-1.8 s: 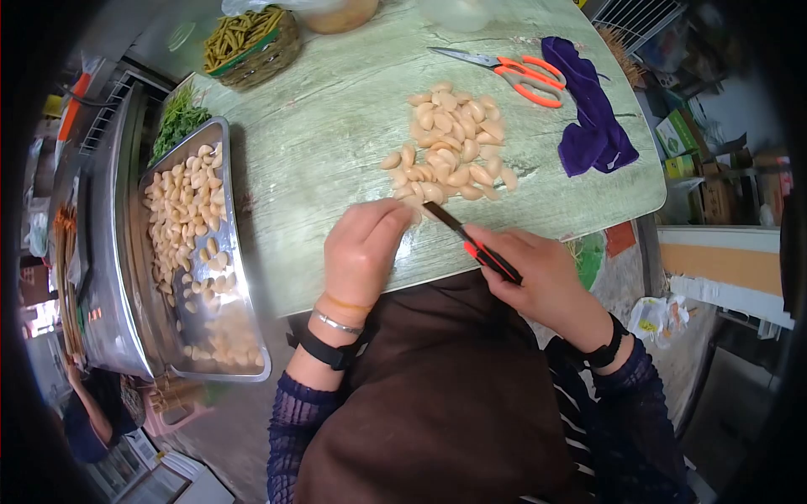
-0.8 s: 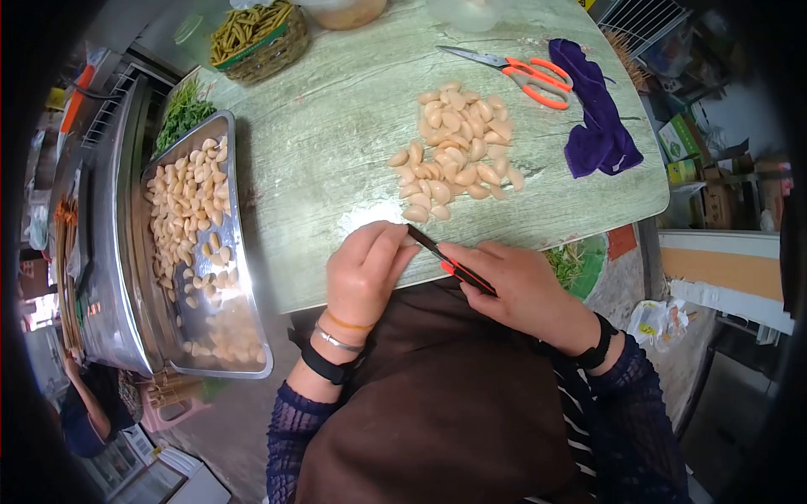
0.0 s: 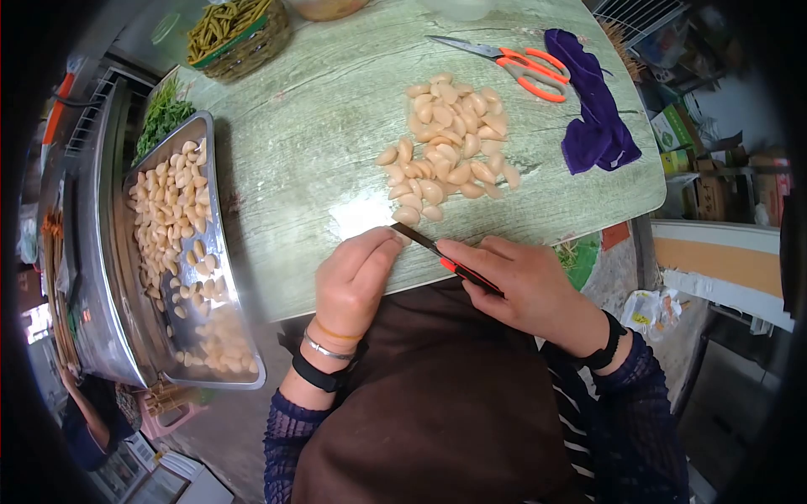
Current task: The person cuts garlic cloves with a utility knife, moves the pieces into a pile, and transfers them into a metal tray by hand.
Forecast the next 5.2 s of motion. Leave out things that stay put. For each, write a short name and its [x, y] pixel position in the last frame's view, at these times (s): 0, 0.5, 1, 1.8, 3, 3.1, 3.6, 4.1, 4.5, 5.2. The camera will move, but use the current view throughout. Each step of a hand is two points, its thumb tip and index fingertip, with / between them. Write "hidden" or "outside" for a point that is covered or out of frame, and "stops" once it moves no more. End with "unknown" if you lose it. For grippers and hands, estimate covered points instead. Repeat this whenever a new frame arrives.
red and black utility knife: [448, 260] [423, 245] [480, 277] [570, 123] stops
pile of peeled garlic cloves: [450, 141] [450, 141] [450, 141] [444, 144] [406, 131] [402, 131] [406, 129] [430, 133] [446, 127] [441, 145]
left hand: [385, 258]/[398, 242] [384, 258]/[398, 241] [400, 251]/[397, 238] [425, 225]/[396, 174] [397, 195]/[388, 164] [402, 195]/[391, 164] [395, 202]/[390, 170] [394, 205]/[384, 163] [395, 202]/[388, 165] [391, 214]/[385, 183]
right hand: [468, 284]/[442, 245] [467, 279]/[433, 247] [494, 296]/[473, 254] [458, 186]/[469, 93] [418, 151]/[396, 112] [414, 150]/[390, 112] [433, 131]/[415, 100] [422, 121]/[406, 109] [432, 50]/[426, 37] outside

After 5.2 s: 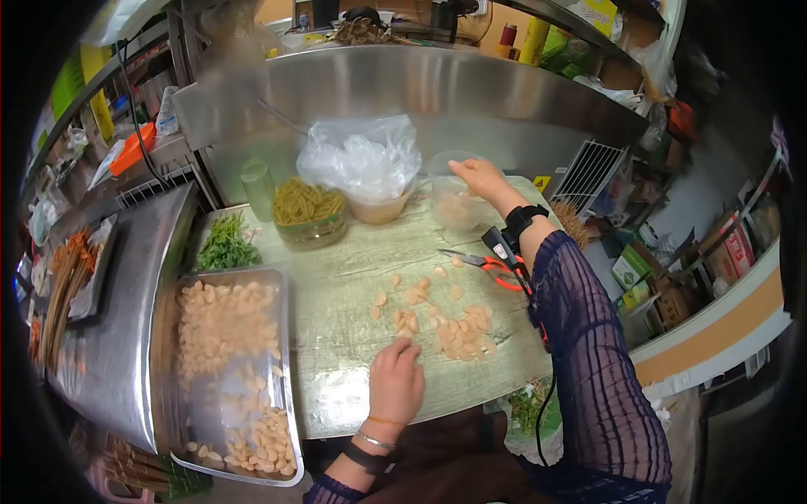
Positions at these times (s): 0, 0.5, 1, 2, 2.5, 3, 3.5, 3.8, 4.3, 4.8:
pile of peeled garlic cloves: [448, 323] [448, 323] [416, 314] [388, 312] [412, 312] [412, 312] [414, 314] [379, 313] [457, 208] [457, 208]
left hand: [417, 368]/[416, 348] [410, 363]/[406, 340] [410, 363]/[403, 337] [408, 364]/[402, 338] [409, 365]/[406, 346] [409, 363]/[412, 352] [395, 362]/[389, 340] [397, 363]/[389, 340] [400, 366]/[399, 349] [406, 365]/[411, 360]
right hand: [447, 167]/[457, 170] [470, 367]/[482, 302] [408, 344]/[409, 282] [388, 325]/[378, 307] [423, 236]/[419, 228] [453, 152]/[460, 151] [426, 377]/[425, 312] [368, 328]/[358, 284] [401, 322]/[401, 315] [424, 246]/[426, 255]

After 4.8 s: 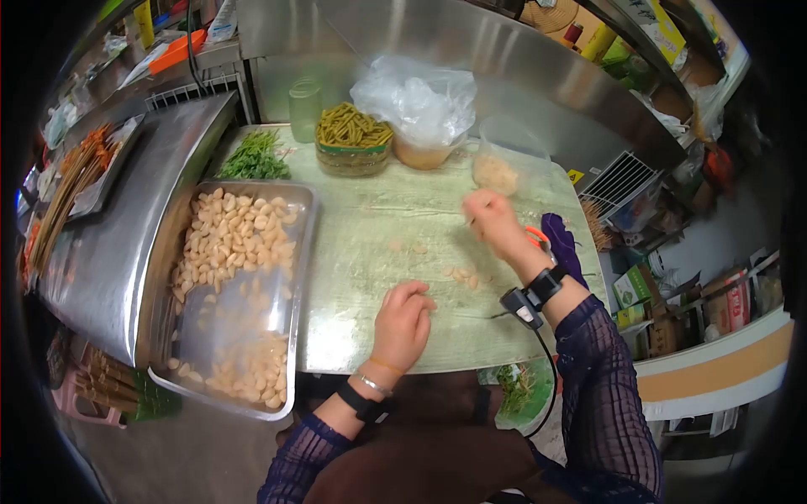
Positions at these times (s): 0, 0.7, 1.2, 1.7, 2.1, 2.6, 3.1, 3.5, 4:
right hand: [463, 198]/[463, 207] [468, 265]/[472, 239] [402, 273]/[402, 262] [461, 327]/[462, 311] [469, 370]/[472, 351] [502, 353]/[517, 352] [581, 301]/[565, 319] [557, 338]/[553, 338] [531, 364]/[541, 356]

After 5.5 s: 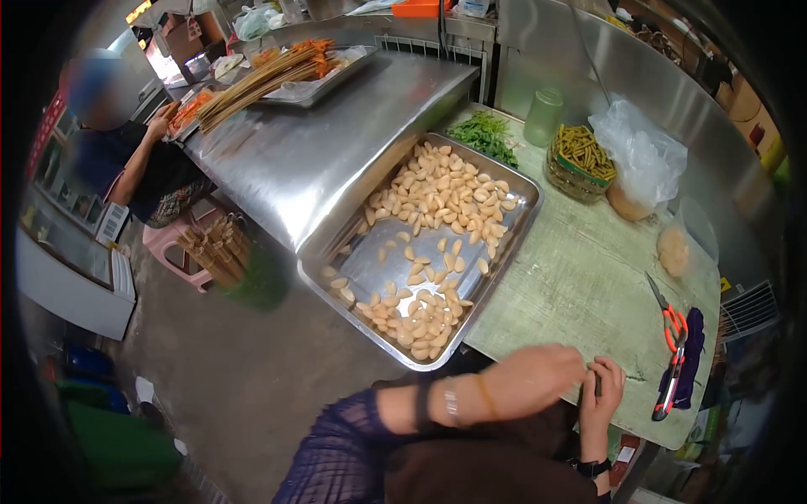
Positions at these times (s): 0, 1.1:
left hand: [565, 391]/[577, 381] [388, 225]/[391, 216]

